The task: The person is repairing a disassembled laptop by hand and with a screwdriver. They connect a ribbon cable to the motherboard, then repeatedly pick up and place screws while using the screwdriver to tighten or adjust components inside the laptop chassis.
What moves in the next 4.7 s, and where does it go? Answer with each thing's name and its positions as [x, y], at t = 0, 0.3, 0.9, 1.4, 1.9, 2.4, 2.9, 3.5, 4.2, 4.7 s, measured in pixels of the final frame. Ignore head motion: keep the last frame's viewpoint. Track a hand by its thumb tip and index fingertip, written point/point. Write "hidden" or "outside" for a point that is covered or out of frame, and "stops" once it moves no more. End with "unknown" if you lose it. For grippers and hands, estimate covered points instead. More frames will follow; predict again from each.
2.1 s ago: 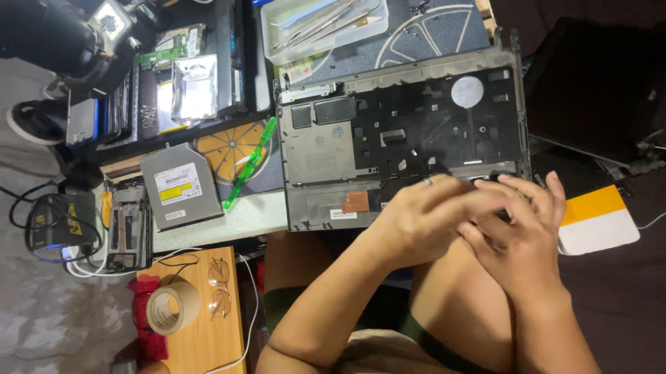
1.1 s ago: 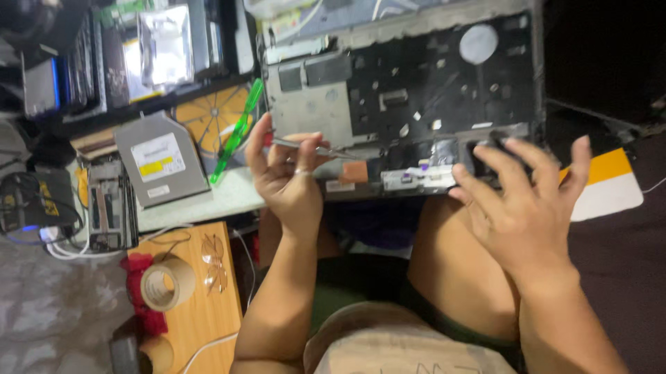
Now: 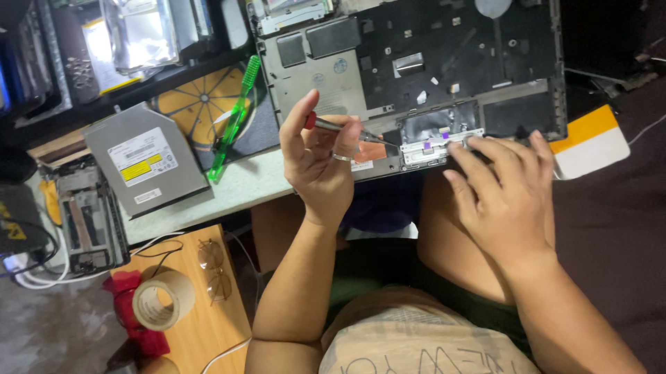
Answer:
red-handled screwdriver: [347, 131] [353, 130] [347, 130] [349, 129] [336, 125] [344, 128] [362, 143] [380, 138] [404, 132] [436, 164]
left hand: [356, 127]/[313, 96] [359, 128]/[319, 95] [357, 127]/[315, 94] [355, 125]/[316, 94] [347, 125]/[299, 97] [357, 130]/[322, 115] [375, 144]/[347, 123] [422, 161]/[430, 148] [418, 143]/[429, 119] [437, 168]/[461, 153]
right hand: [453, 174]/[456, 151] [455, 166]/[456, 147] [464, 160]/[483, 150] [443, 177]/[479, 122] [441, 163]/[477, 120] [440, 172]/[466, 125] [435, 168]/[465, 120] [440, 169]/[464, 124] [439, 168]/[452, 127] [421, 152]/[411, 145]

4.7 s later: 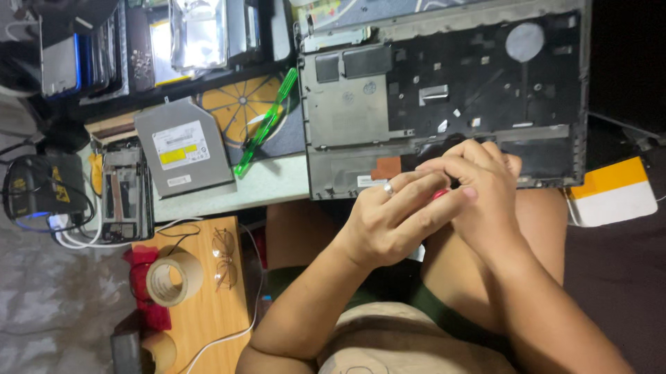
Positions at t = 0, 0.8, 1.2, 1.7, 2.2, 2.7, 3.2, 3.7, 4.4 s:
red-handled screwdriver: [440, 194] [436, 196] [434, 196] [423, 182] [436, 188] hidden hidden hidden hidden
left hand: [442, 198]/[464, 188] [434, 179]/[455, 160] [440, 199]/[462, 191] [427, 179]/[446, 169] [439, 190]/[465, 180] [419, 170]/[427, 154] [422, 169]/[418, 145] [426, 174]/[428, 150] [410, 168]/[405, 145]
right hand: [431, 179]/[422, 171] [427, 177]/[425, 172] [425, 193]/[422, 177] [423, 188]/[417, 174] [423, 185]/[417, 173] [424, 178]/[424, 166] [420, 179]/[424, 171] [418, 178]/[433, 181] [418, 181]/[420, 173]

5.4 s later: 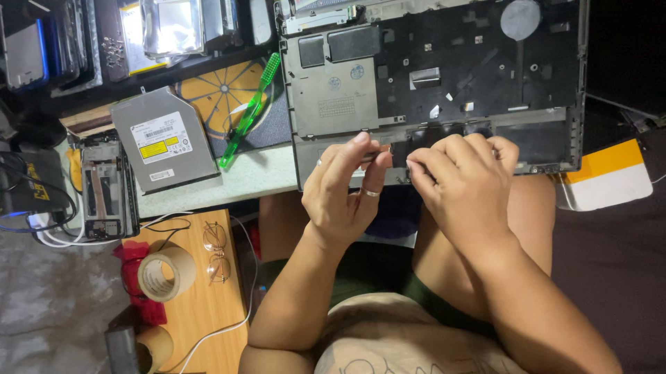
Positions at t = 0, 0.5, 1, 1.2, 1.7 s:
red-handled screwdriver: [369, 156] [353, 144] [360, 146] stops
left hand: [385, 151]/[360, 134] [363, 143]/[321, 120] [370, 144]/[330, 121] stops
right hand: [413, 161]/[416, 161] [433, 141]/[440, 141] [420, 143]/[426, 143] stops

